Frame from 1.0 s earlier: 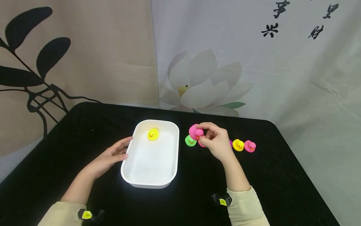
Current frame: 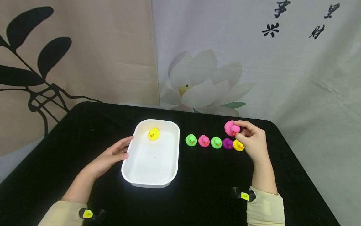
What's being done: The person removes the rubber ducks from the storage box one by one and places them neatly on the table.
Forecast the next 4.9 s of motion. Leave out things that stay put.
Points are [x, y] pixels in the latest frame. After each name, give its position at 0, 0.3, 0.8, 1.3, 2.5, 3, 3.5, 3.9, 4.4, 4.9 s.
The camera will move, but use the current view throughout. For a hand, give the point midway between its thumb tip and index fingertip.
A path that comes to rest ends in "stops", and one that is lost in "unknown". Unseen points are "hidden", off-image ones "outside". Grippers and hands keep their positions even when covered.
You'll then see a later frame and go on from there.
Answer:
pink rubber duck: [232, 128] [242, 129] [259, 132] [267, 137] [264, 146] stops
right hand: [232, 129] [243, 129] [258, 131] [264, 135] [263, 143] [260, 144] [261, 143] [262, 143] [269, 136] [263, 126]

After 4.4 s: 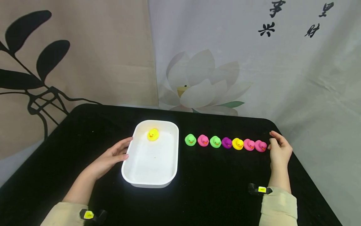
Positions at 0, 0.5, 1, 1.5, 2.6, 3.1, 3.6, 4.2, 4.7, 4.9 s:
right hand: [267, 135] [261, 124] [244, 120] [222, 123] [160, 135] [152, 134] [151, 132] stops

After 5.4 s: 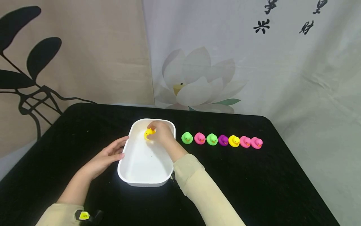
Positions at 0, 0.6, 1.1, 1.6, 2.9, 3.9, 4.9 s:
yellow rubber duck: [149, 133] [150, 130] [154, 127] [166, 127] [211, 121] [250, 118] [270, 127]
right hand: [145, 132] [145, 128] [150, 125] [163, 125] [210, 121] [251, 116] [269, 126]

